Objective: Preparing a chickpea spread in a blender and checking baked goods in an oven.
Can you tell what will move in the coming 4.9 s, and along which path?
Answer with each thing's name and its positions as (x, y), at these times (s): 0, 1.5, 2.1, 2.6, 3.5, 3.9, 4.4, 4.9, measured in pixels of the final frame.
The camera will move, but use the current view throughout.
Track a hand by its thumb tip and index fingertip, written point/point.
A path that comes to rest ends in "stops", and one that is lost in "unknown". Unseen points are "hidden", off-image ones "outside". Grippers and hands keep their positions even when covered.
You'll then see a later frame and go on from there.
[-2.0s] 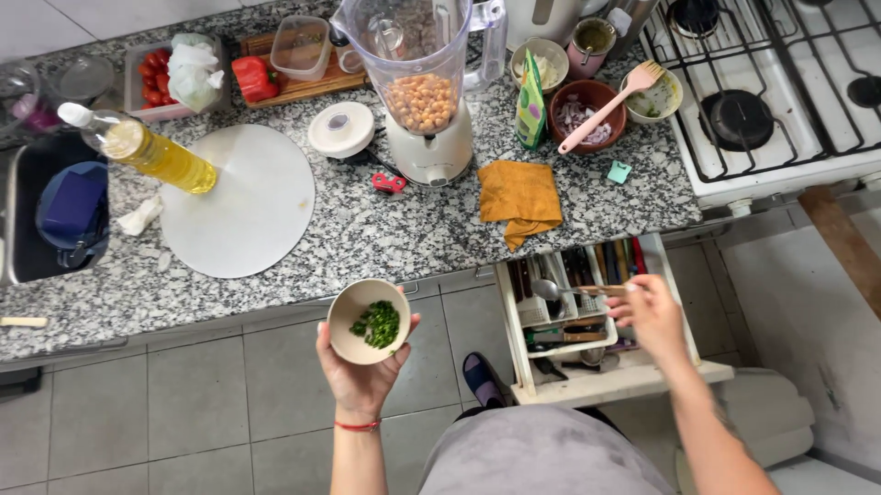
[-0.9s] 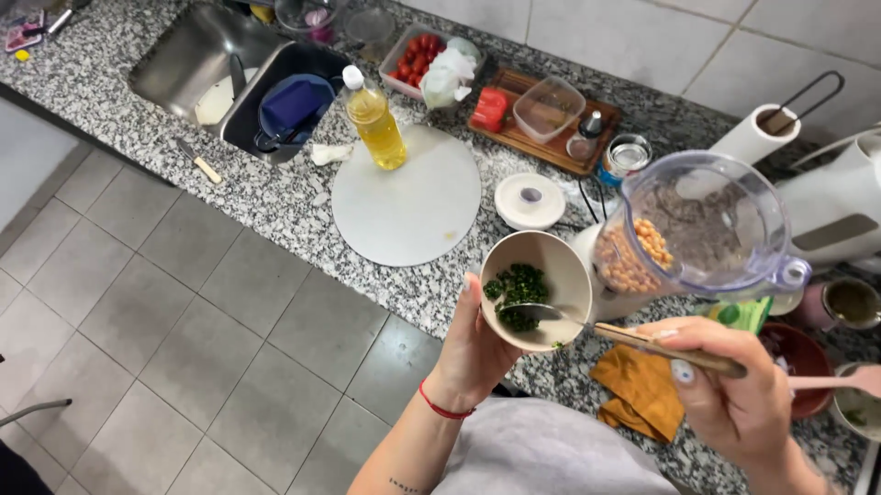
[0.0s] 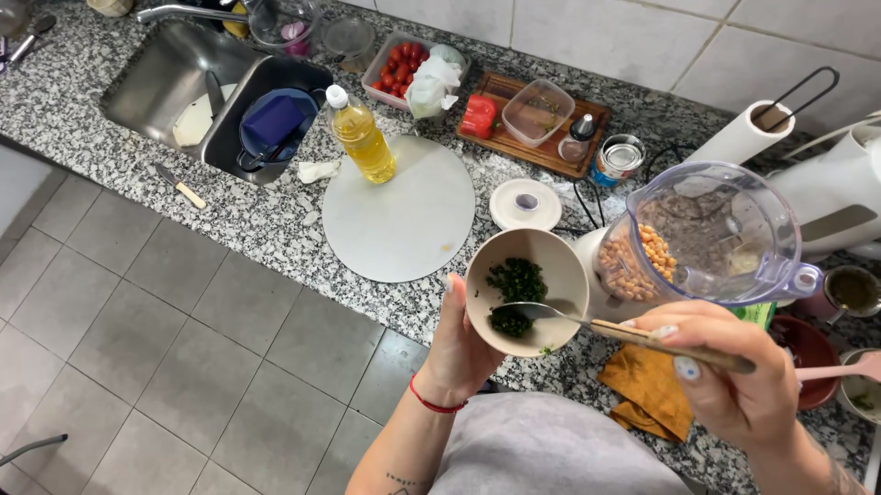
small beige bowl of chopped herbs: (527, 292) (530, 210) (545, 219) (539, 275) (547, 262) (559, 263) (559, 238) (556, 237)
metal spoon with wooden handle: (606, 327) (735, 339) (774, 322) (599, 313) (644, 284) (820, 310) (762, 341) (781, 356)
left hand: (449, 276)/(523, 264) (439, 210)/(503, 208) (456, 217)/(512, 212) (464, 256)/(533, 259) (475, 249)/(541, 242) (483, 250)/(546, 254) (480, 227)/(532, 235) (490, 235)/(528, 233)
right hand: (680, 359)/(676, 328) (772, 406)/(791, 382) (855, 397)/(866, 369) (679, 349)/(671, 321) (742, 297)/(720, 285) outside (770, 394)/(811, 372) (771, 403)/(810, 386)

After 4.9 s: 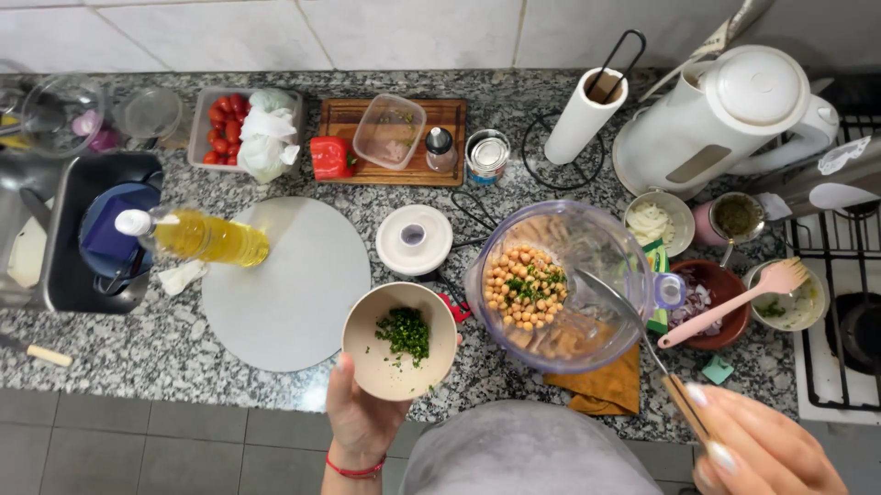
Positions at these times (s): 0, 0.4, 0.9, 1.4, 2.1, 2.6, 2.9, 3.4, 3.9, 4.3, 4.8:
small beige bowl of chopped herbs: (399, 341) (371, 353) (395, 334) (396, 332) (407, 353) stops
metal spoon with wooden handle: (666, 375) (595, 363) (423, 344) (399, 327) (401, 348) stops
deep white pantry drawer: hidden hidden hidden hidden hidden hidden (394, 415) (392, 452) (400, 450) (400, 453) (396, 424)
left hand: (333, 353)/(392, 305) (343, 354)/(361, 338) (382, 343)/(371, 320) (385, 343)/(372, 319) (424, 405)/(429, 427) (400, 393)/(399, 390) (391, 457)/(393, 426) outside/(392, 489) outside outside (481, 434)/(483, 412)
right hand: (670, 437)/(696, 421) (676, 412)/(675, 406) (451, 366)/(440, 345) (434, 350)/(424, 322) (544, 411)/(528, 394) (538, 432)/(522, 415) (523, 461)/(520, 416) outside outside outside unknown

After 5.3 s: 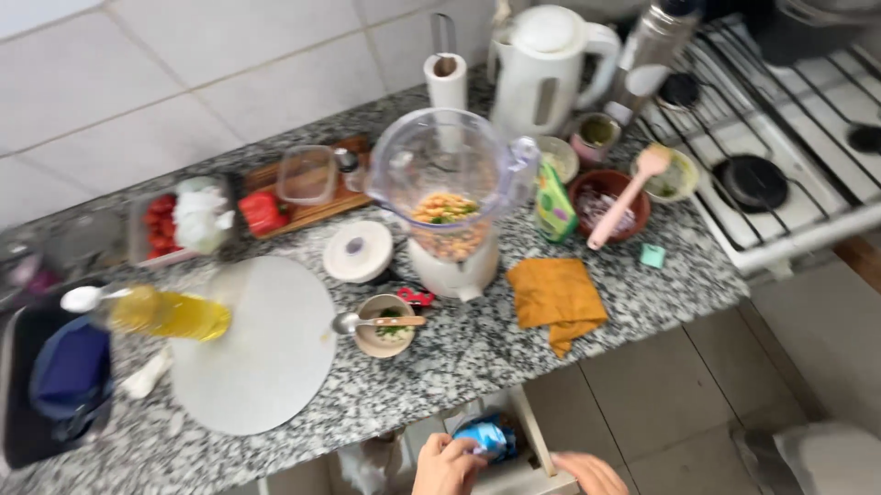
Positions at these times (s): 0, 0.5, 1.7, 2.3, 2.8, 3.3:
blue salt packet: (478, 439) (507, 356) (612, 212) (646, 222) (656, 182) (651, 165)
small purple bag clip: hidden (484, 357) hidden (635, 195) (671, 200) hidden
left hand: (474, 461)/(476, 452) (477, 349)/(478, 338) (601, 202)/(582, 192) (650, 178)/(661, 153) (689, 186)/(678, 146) (627, 168)/(631, 153)
right hand: (552, 476)/(548, 446) (492, 367)/(493, 342) (622, 218)/(604, 201) (710, 211)/(616, 217) (681, 193)/(652, 163) (703, 145)/(684, 124)

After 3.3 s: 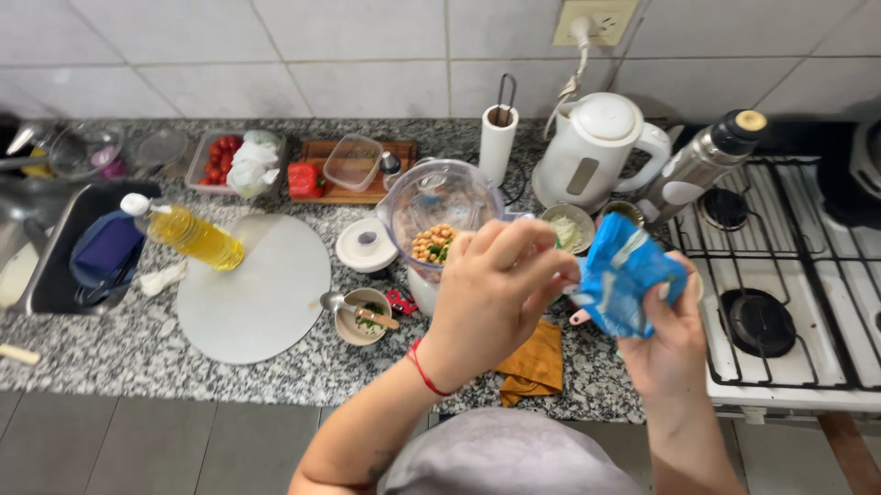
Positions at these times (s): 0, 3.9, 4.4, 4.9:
blue salt packet: (626, 278) hidden hidden (586, 157)
left hand: (564, 284)/(567, 274) (348, 297)/(339, 294) (346, 302)/(336, 299) (350, 319)/(340, 315)

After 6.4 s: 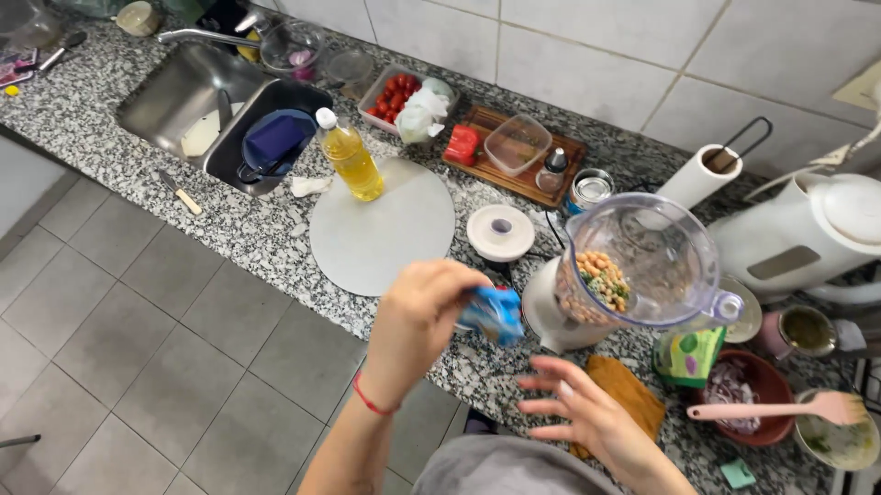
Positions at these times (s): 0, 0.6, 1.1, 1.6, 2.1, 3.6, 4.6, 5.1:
metal spoon with wooden handle: (459, 294) (459, 294) (459, 294) (459, 294) (481, 325) (607, 275) (609, 279) (667, 321)
blue salt packet: (491, 313) (459, 196) (476, 197) (469, 202) stops
left hand: (466, 297)/(482, 281) (447, 185)/(452, 177) (463, 187)/(467, 176) (419, 249)/(419, 234) (470, 318)/(486, 304) (484, 284)/(473, 272) (488, 287)/(479, 275) (473, 292)/(465, 279)
right hand: (564, 382)/(533, 367) (613, 434)/(605, 413) (601, 432)/(595, 405) (571, 412)/(573, 412) (551, 435)/(559, 395) (607, 293)/(619, 275) (619, 299)/(626, 278) (750, 316)/(737, 309)

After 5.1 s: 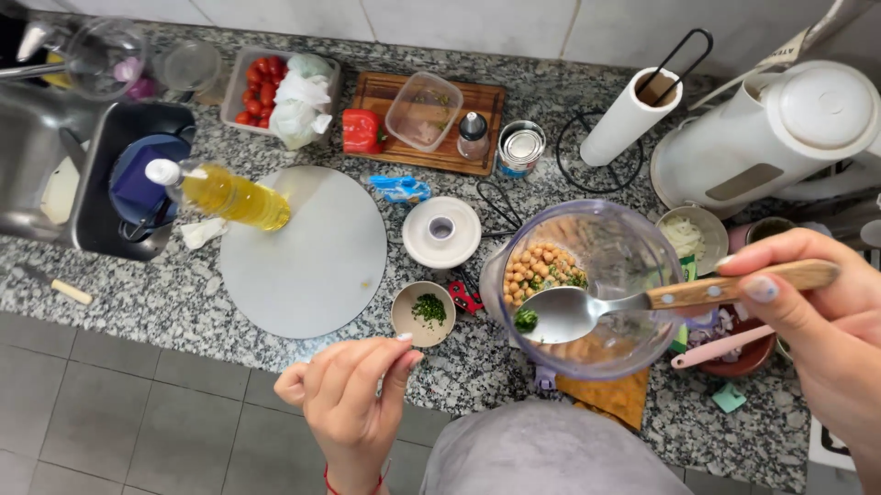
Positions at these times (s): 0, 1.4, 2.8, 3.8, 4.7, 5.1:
metal spoon with wooden handle: (654, 298) (742, 416) (581, 330) stops
bottle of yellow cooking oil: (227, 194) (227, 194) (227, 194) (227, 194) (222, 200) (258, 260)
left hand: (418, 350)/(402, 342) (403, 343)/(392, 336) outside (275, 406)/(252, 365) (170, 172)/(142, 167) (189, 269)/(157, 254)
right hand: (753, 278)/(733, 265) (779, 444)/(793, 427) (552, 436)/(500, 441) (398, 385)/(444, 307) (352, 395)/(379, 333) (281, 379)/(307, 308)

